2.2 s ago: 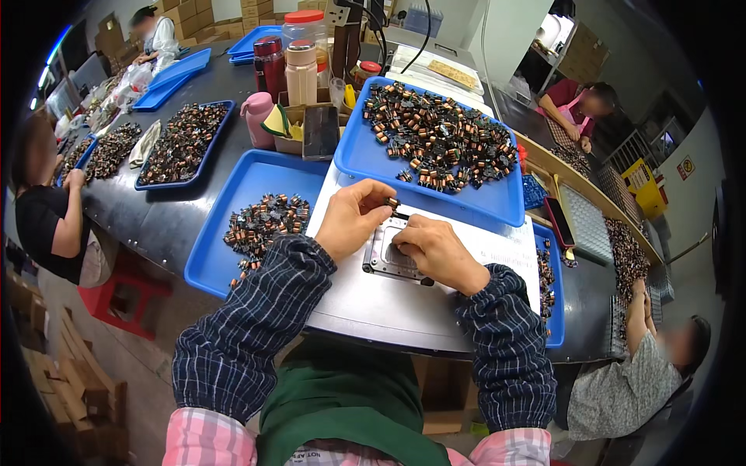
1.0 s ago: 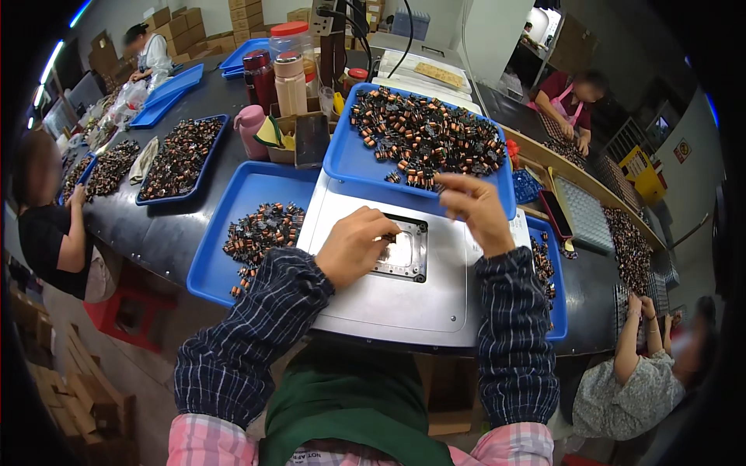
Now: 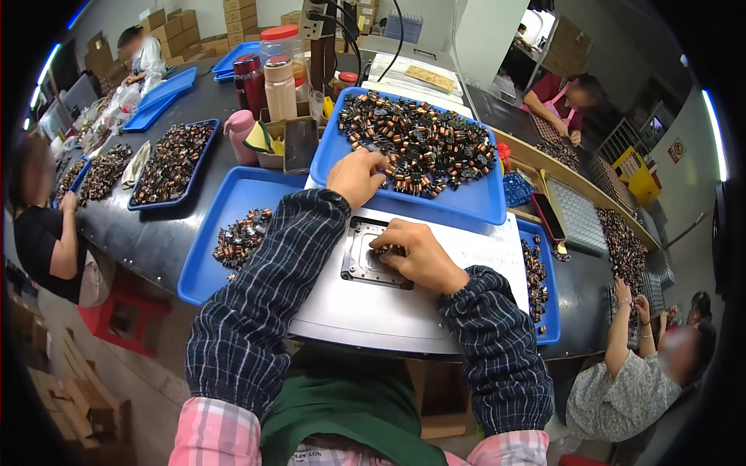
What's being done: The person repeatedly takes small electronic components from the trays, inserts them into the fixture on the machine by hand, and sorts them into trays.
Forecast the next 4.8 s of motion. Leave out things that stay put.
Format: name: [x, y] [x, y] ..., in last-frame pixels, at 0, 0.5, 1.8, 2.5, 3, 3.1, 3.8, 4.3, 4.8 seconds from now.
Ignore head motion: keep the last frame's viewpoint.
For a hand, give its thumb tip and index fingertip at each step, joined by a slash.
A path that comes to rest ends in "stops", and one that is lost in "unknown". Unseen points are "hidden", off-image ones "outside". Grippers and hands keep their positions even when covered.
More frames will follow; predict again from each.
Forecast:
small black and copper coil component: hidden [383, 163] [391, 252] hidden hidden hidden hidden hidden hidden
small black and copper coil component: hidden [450, 182] [396, 224] [379, 249] [381, 245] hidden hidden hidden hidden
small black and copper coil component: hidden hidden hidden hidden [366, 164] [361, 156] [379, 245] [382, 248] [256, 226]
small black and copper coil component: hidden hidden hidden hidden hidden hidden [453, 175] [394, 228] [377, 250]
left hand: [383, 178]/[381, 168] [382, 166]/[378, 162] [376, 256]/[389, 248] [288, 203]/[293, 189] [366, 173]/[370, 160] [364, 167]/[363, 151] [375, 250]/[379, 242] [381, 251]/[388, 245] [268, 225]/[267, 213]
right hand: [383, 256]/[374, 244] [446, 188]/[448, 177] [397, 228]/[395, 218] [381, 252]/[376, 244] [385, 244]/[382, 237] [409, 212]/[404, 210] [446, 173]/[450, 170] [401, 229]/[400, 224] [384, 253]/[384, 245]

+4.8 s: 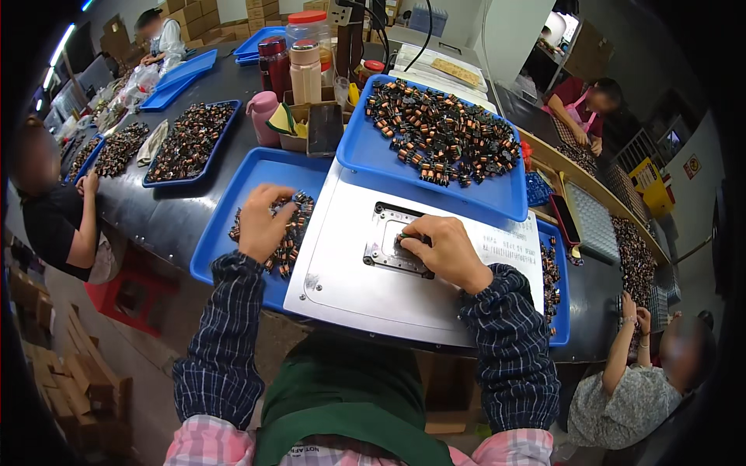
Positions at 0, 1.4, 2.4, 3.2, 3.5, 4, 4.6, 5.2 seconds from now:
small black and copper coil component: hidden [399, 165] [416, 228] [400, 224] [403, 241] [406, 244] hidden hidden
small black and copper coil component: hidden [467, 178] [436, 214] [466, 189] hidden hidden hidden hidden
small black and copper coil component: hidden hidden hidden hidden [482, 172] [455, 180] [406, 238] [475, 184]
left hand: [290, 206]/[290, 194] [395, 172]/[400, 157] [407, 236]/[419, 218] [395, 228]/[401, 217] [401, 242]/[407, 235] [405, 240]/[410, 237] [296, 210]/[300, 201] [404, 166]/[394, 161]
right hand: [407, 242]/[408, 235] [463, 181]/[473, 181] [441, 217]/[442, 208] [471, 190]/[465, 176] [479, 174]/[485, 173] [455, 185]/[459, 179] [409, 246]/[411, 235] [475, 183]/[470, 182]

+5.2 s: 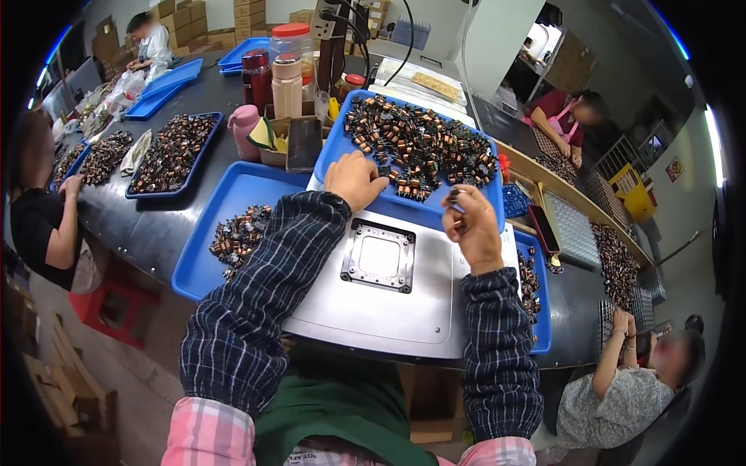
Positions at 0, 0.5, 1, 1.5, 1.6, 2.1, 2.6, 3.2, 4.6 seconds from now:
small black and copper coil component: [386, 172] [388, 175] [381, 251] [382, 254] [372, 239] [271, 211] hidden hidden hidden
small black and copper coil component: hidden hidden [444, 185] [416, 210] [394, 235] [380, 250] [469, 207] hidden hidden
small black and copper coil component: hidden hidden hidden hidden hidden hidden hidden [393, 178] [371, 223]
small black and copper coil component: hidden hidden hidden hidden hidden hidden hidden [438, 201] [383, 250]
left hand: [383, 181]/[373, 176] [381, 178]/[383, 172] [375, 253]/[383, 243] [375, 254]/[384, 246] [362, 246]/[371, 235] [285, 212]/[287, 197] [393, 180]/[391, 171] [389, 188]/[391, 178] [366, 228]/[370, 218]
right hand: [453, 197]/[448, 196] [413, 186]/[422, 178] [439, 184]/[447, 181] [418, 214]/[417, 207] [398, 238]/[396, 230] [383, 254]/[382, 246] [473, 179]/[464, 189] [438, 200]/[442, 197] [384, 255]/[381, 246]

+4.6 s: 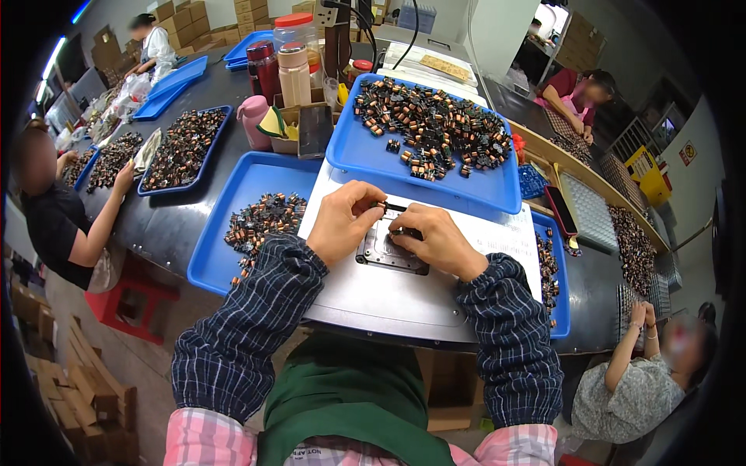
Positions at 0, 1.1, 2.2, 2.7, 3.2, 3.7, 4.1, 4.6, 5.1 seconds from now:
small black and copper coil component: [382, 205] [397, 242] hidden hidden hidden hidden hidden hidden hidden
small black and copper coil component: hidden hidden hidden [359, 153] [386, 196] [392, 229] [402, 241] [400, 232] [266, 220]
small black and copper coil component: hidden hidden [487, 170] [419, 216] [395, 234] [459, 177] hidden hidden hidden
small black and copper coil component: hidden hidden hidden hidden hidden hidden [473, 172] [479, 164] [403, 227]
left hand: [378, 211]/[381, 200] [396, 236]/[400, 232] [389, 151]/[391, 141] [366, 158]/[363, 140] [383, 203]/[389, 190] [384, 233]/[393, 222] [393, 241]/[406, 233] [384, 233]/[400, 224] [272, 219]/[273, 205]
right hand: [397, 237]/[394, 229] [527, 189]/[536, 176] [487, 178]/[489, 168] [421, 219]/[418, 206] [401, 238]/[395, 228] [459, 176]/[453, 167] [470, 175]/[475, 170] [486, 165]/[480, 157] [408, 231]/[402, 215]

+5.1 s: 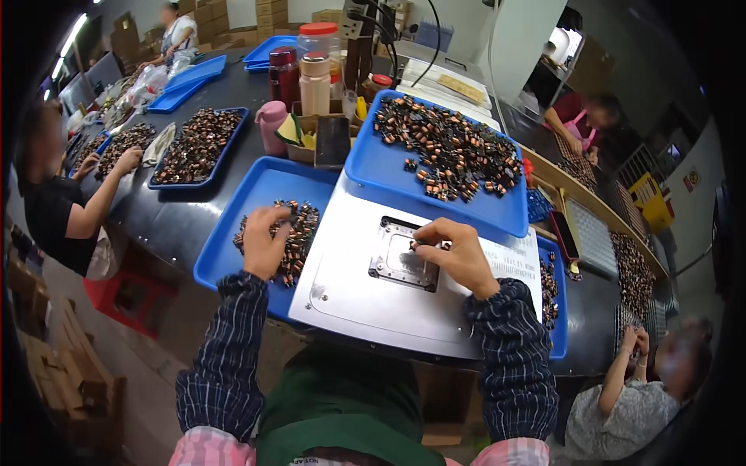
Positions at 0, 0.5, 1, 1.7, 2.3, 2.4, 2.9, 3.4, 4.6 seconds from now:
small black and copper coil component: hidden [415, 173] [399, 162] [397, 220] [408, 257] [408, 258] [316, 213] hidden hidden
small black and copper coil component: hidden hidden hidden [482, 194] [487, 186] [465, 193] [407, 252] [407, 248] hidden
left hand: [285, 226]/[287, 212] [407, 180]/[415, 167] [400, 171]/[403, 161] [398, 230]/[401, 216] [407, 254]/[413, 248] [410, 255]/[415, 250] [312, 222]/[314, 211] [411, 185]/[416, 169] [396, 251]/[408, 241]
right hand: [419, 249]/[415, 233] [407, 256]/[405, 245] [493, 182]/[487, 185] [478, 197]/[483, 190] [491, 184]/[489, 180] [473, 194]/[469, 186] [410, 254]/[413, 248] [411, 248]/[414, 245] [484, 192]/[490, 185]

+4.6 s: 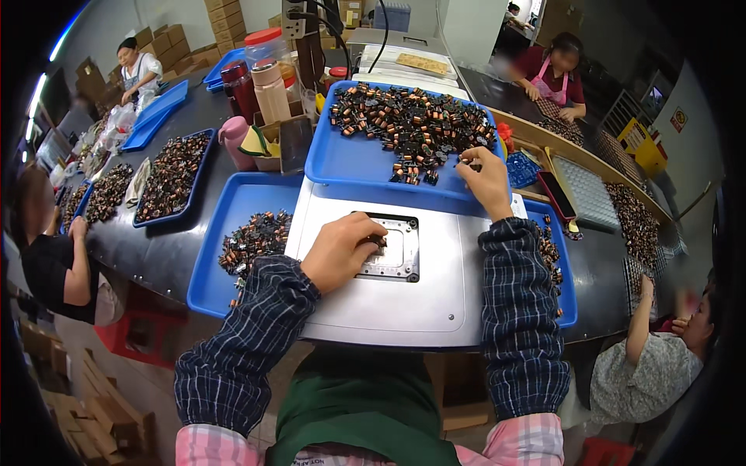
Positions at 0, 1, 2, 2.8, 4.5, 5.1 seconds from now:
small black and copper coil component: [380, 241] [261, 264] hidden hidden hidden hidden
small black and copper coil component: [469, 162] [378, 246] hidden hidden hidden hidden
small black and copper coil component: hidden hidden [396, 173] [399, 175] [377, 224] [386, 248]
small black and copper coil component: hidden hidden [430, 173] [384, 244] hidden hidden
left hand: [372, 244]/[383, 231] [263, 267]/[262, 256] [397, 176]/[396, 170] [403, 180]/[398, 170] [362, 232]/[371, 217] [381, 248]/[389, 239]
right hand: [459, 164]/[464, 155] [386, 245]/[383, 240] [434, 175]/[439, 170] [394, 250]/[393, 237] [482, 182]/[487, 154] [449, 178]/[457, 168]

